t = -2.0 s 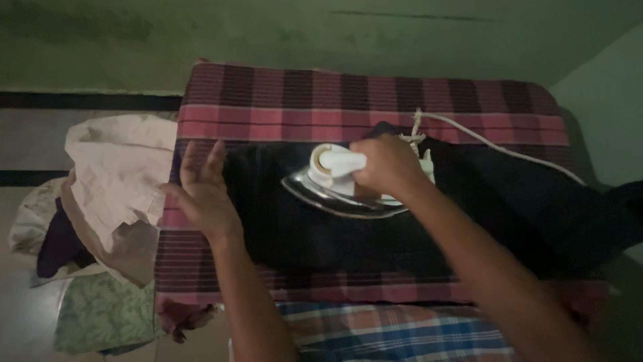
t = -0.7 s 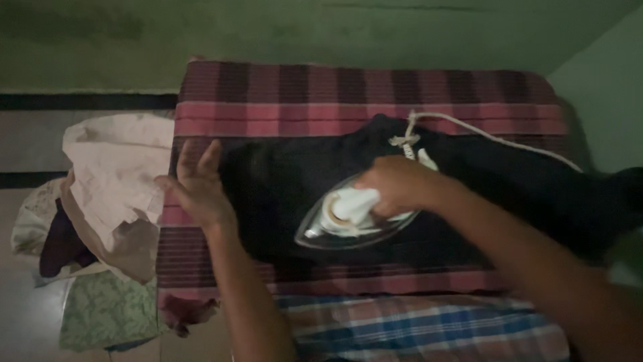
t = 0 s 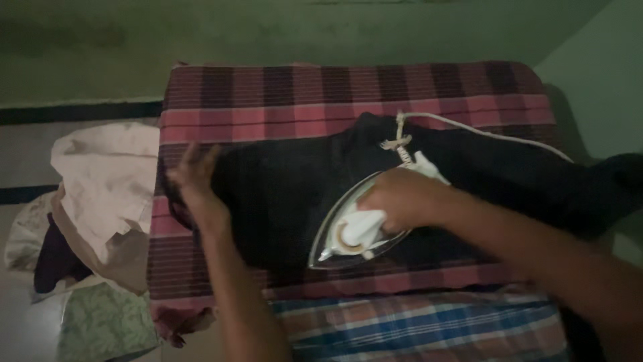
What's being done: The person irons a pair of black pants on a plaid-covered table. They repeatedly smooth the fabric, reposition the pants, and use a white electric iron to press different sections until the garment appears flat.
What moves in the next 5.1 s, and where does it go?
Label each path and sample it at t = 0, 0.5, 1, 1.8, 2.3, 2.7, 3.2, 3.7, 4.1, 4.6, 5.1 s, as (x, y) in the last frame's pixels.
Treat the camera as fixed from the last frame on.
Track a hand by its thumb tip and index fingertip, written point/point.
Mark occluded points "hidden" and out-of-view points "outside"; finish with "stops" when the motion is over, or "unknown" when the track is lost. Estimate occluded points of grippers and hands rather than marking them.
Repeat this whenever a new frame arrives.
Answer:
white electric iron: (372, 213) (426, 182) (419, 167) (343, 177) (316, 178) (282, 180) (344, 227) (422, 194) (419, 167) (420, 165) (422, 162)
black pants: (412, 201) (412, 201) (412, 201) (412, 201) (412, 201) (412, 201) (412, 201) (412, 201) (412, 201) (412, 201) (377, 229)
left hand: (167, 167)/(194, 139) (312, 170)/(293, 142) (316, 179)/(296, 153) (160, 182)/(197, 155) (105, 223)/(141, 170) (119, 209)/(169, 156) (197, 168)/(236, 139) (288, 171)/(265, 149) (288, 173)/(267, 151) (308, 187)/(281, 159) (270, 205)/(276, 187)
right hand: (389, 226)/(371, 218) (432, 175)/(429, 151) (420, 154)/(419, 136) (338, 166)/(335, 147) (315, 168)/(311, 149) (284, 178)/(278, 162) (357, 238)/(348, 228) (422, 183)/(422, 172) (413, 152)/(420, 137) (411, 148)/(419, 131) (414, 147)/(422, 128)

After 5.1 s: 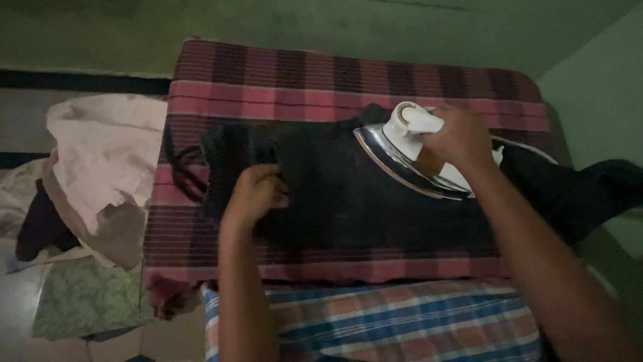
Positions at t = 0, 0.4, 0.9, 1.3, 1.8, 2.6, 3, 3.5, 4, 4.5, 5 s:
white electric iron: (424, 153) (421, 155) (448, 102) (458, 39) (459, 58) (463, 69) (442, 40) (346, 173) (334, 163) (362, 168) (393, 35)
black pants: (387, 196) (392, 196) (398, 187) (398, 181) (394, 184) (388, 179) (387, 190) stops
left hand: (272, 182)/(279, 166) (285, 182)/(294, 172) (305, 182)/(307, 165) (306, 190)/(309, 173) (302, 186)/(301, 174) (279, 176)/(266, 149) (269, 178)/(273, 141) (219, 146)/(224, 120) (222, 153)/(220, 119) stops
right hand: (418, 137)/(427, 120) (412, 143)/(423, 125) (479, 95)/(493, 87) (474, 54)/(488, 52) (471, 75)/(487, 74) (471, 84)/(479, 81) (465, 49)/(477, 44) (373, 166)/(373, 156) (343, 152)/(349, 141) (377, 162)/(374, 150) (421, 52)/(433, 42)

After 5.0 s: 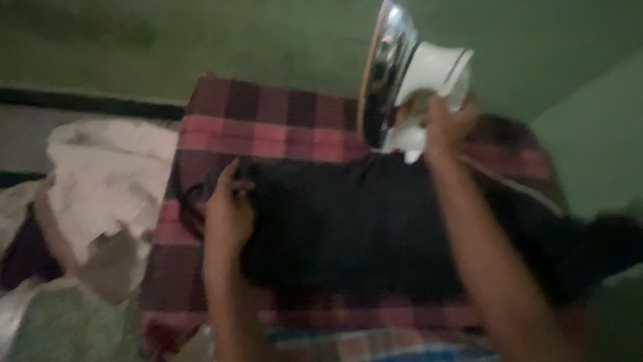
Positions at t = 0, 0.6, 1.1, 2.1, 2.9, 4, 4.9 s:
white electric iron: (410, 85) (405, 96) (405, 108) (420, 101) stops
black pants: (397, 226) (397, 226) (397, 226) (397, 226) (397, 226) (378, 234) (370, 227)
left hand: (238, 196)/(234, 163) (245, 195)/(246, 167) (241, 200)/(247, 182) (388, 291)/(375, 248) (402, 279)/(411, 251) (245, 290)/(259, 239) (220, 285)/(247, 252)
right hand: (436, 100)/(447, 91) (423, 114)/(443, 106) (408, 136)/(420, 132) (408, 260)/(417, 224) (422, 301)/(430, 254) (499, 267)/(522, 231) (529, 267)/(529, 247)

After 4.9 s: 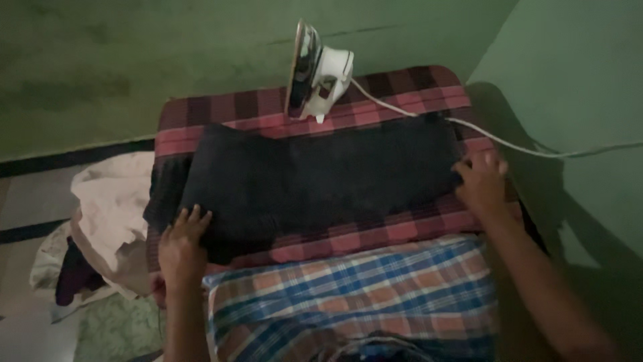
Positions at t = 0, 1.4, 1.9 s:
right hand: (460, 189)/(454, 172) (452, 145)/(463, 142) (452, 137)/(463, 135)

